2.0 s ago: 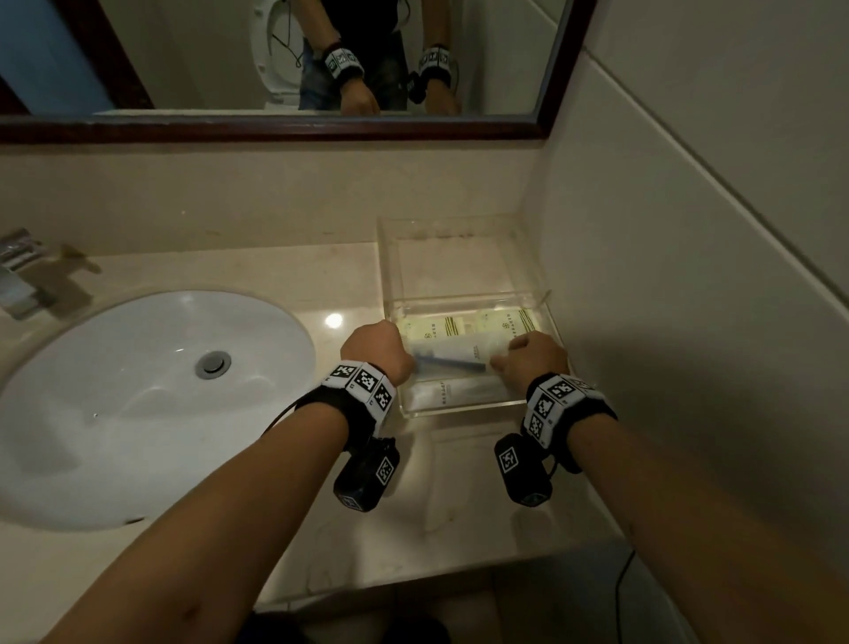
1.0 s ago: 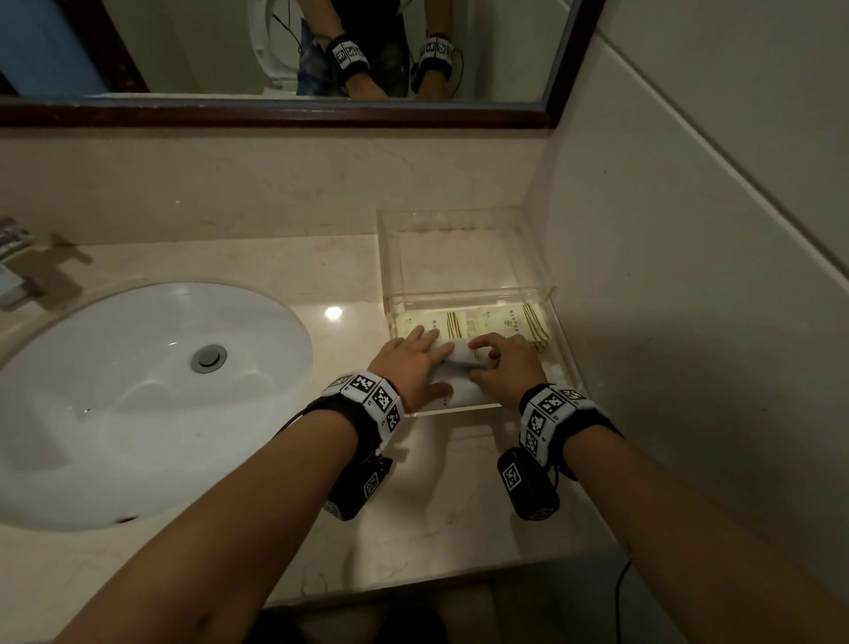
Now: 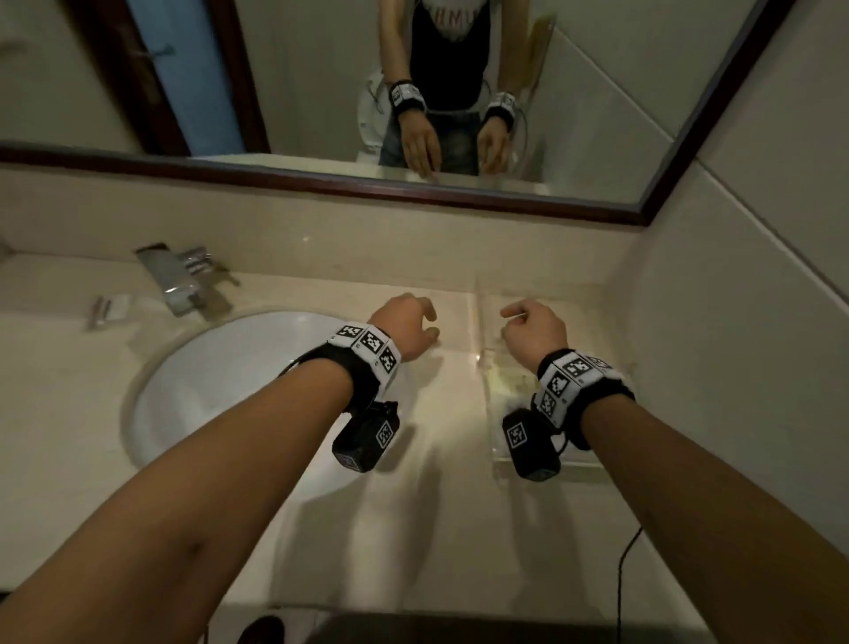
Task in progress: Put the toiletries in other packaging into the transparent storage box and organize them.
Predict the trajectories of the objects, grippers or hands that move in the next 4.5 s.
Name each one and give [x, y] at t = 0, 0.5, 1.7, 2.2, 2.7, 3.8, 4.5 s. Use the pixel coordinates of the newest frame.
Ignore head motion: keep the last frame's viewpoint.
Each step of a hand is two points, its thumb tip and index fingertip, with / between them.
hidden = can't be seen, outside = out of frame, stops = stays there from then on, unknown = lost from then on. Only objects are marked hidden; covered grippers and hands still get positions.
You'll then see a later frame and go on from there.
small packet with pink nail file: [110, 311] [110, 311] [62, 250] [349, 268] [596, 359] [626, 398] [627, 400]
left hand: [437, 328]/[433, 315] [98, 279]/[103, 277] [70, 268]/[75, 267] [349, 278]/[342, 273] [564, 365]/[555, 359] [584, 396]/[579, 398] [594, 412]/[591, 401]
right hand: [518, 325]/[502, 314] [170, 231]/[154, 229] [82, 258]/[91, 265] [379, 258]/[383, 279] [609, 372]/[614, 375] [645, 414]/[639, 413] [619, 426]/[616, 410]

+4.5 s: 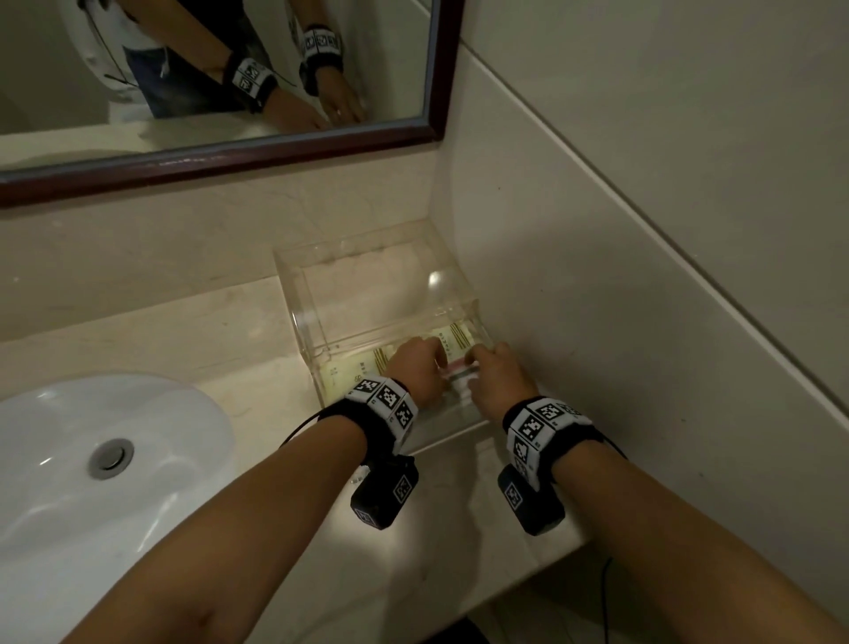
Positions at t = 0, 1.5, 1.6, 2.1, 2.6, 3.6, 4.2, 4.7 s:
pale yellow striped sachet: [356, 370] [354, 375] [353, 375] [354, 375] [381, 371] [348, 369] stops
left hand: [446, 376]/[440, 363] [325, 380]/[311, 367] [330, 385]/[309, 366] [323, 378]/[302, 358] [374, 372]/[383, 351] [416, 351]/[409, 349] [425, 351]/[420, 337] [423, 350]/[412, 328]
right hand: [474, 379]/[468, 361] [378, 361]/[389, 348] [378, 362]/[389, 347] [382, 358]/[394, 344] [422, 370]/[399, 357] [450, 341]/[447, 338] [442, 347]/[444, 330] [447, 344]/[456, 324]

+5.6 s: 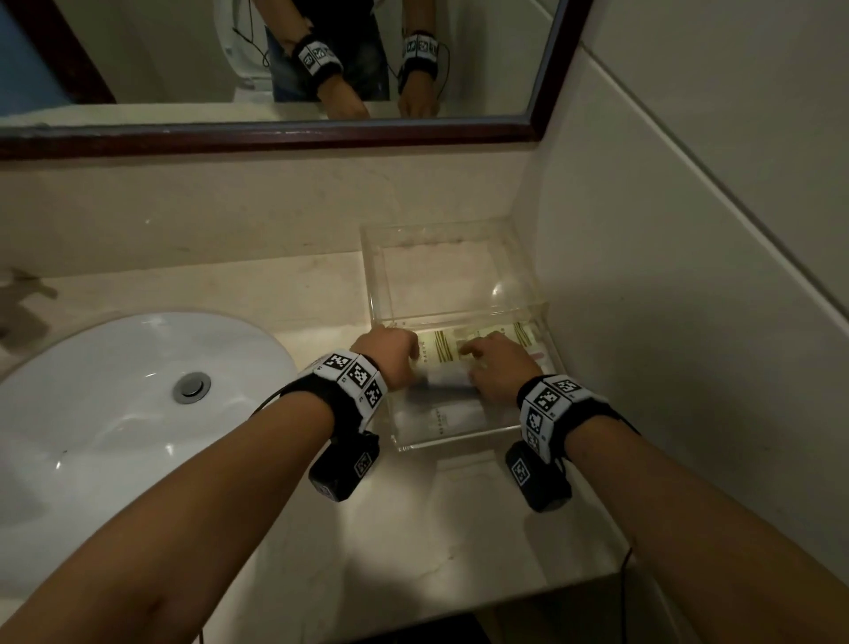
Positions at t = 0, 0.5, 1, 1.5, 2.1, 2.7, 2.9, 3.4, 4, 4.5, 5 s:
pale yellow striped sachet: [432, 348] [427, 347] [424, 340] [424, 340] [424, 340] [424, 340] [424, 340] [424, 340] [430, 346] [415, 348] [421, 344]
left hand: [415, 370]/[415, 354] [404, 367]/[392, 363] [504, 357]/[492, 344] [487, 352]/[479, 352] [491, 340]/[486, 331] [452, 425]/[438, 394] [429, 438]/[429, 398] [420, 430]/[417, 388] [409, 358]/[400, 345] [385, 347]/[361, 344] [384, 343]/[370, 343]
right hand: [478, 372]/[460, 350] [483, 355]/[470, 348] [539, 364]/[523, 343] [538, 358]/[529, 339] [517, 363]/[525, 342] [509, 421]/[521, 403] [516, 418]/[525, 406] [518, 401]/[513, 394] [501, 360]/[501, 347] [438, 340]/[456, 340] [460, 325]/[461, 319]

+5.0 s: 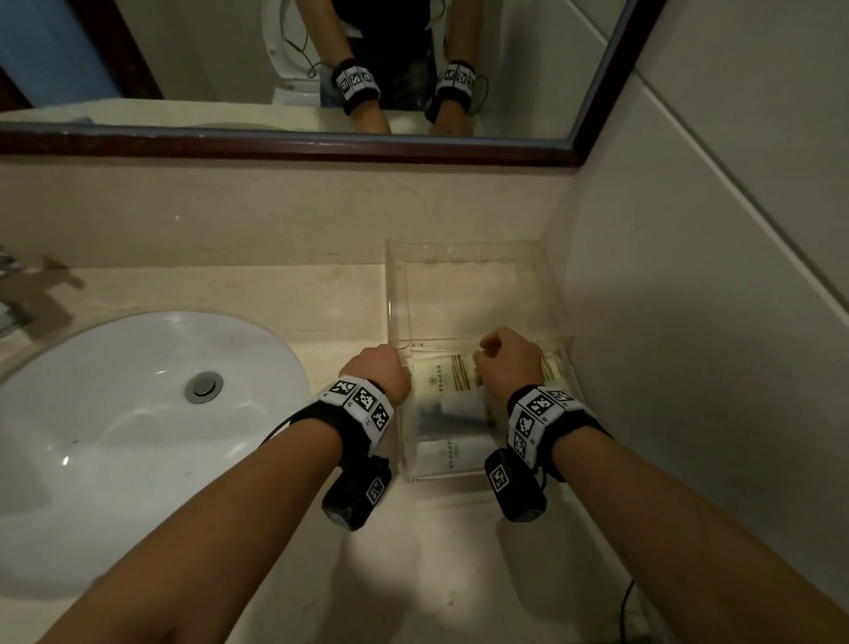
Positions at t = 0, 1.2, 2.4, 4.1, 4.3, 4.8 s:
clear plastic drawer tray: [488, 412] [488, 412] [488, 412] [487, 390] [486, 379] [480, 333]
pale yellow striped sachet: [439, 376] [452, 378] [446, 376] [438, 354] stops
left hand: [400, 365]/[385, 363] [437, 381]/[433, 358] [400, 378]/[398, 370] [403, 392]/[402, 388] [400, 396]/[404, 379] [399, 356]/[393, 356]
right hand: [480, 352]/[481, 345] [524, 398]/[511, 378] [491, 386]/[483, 386] [557, 427]/[547, 417] [550, 417]/[545, 408] [538, 377]/[529, 363]

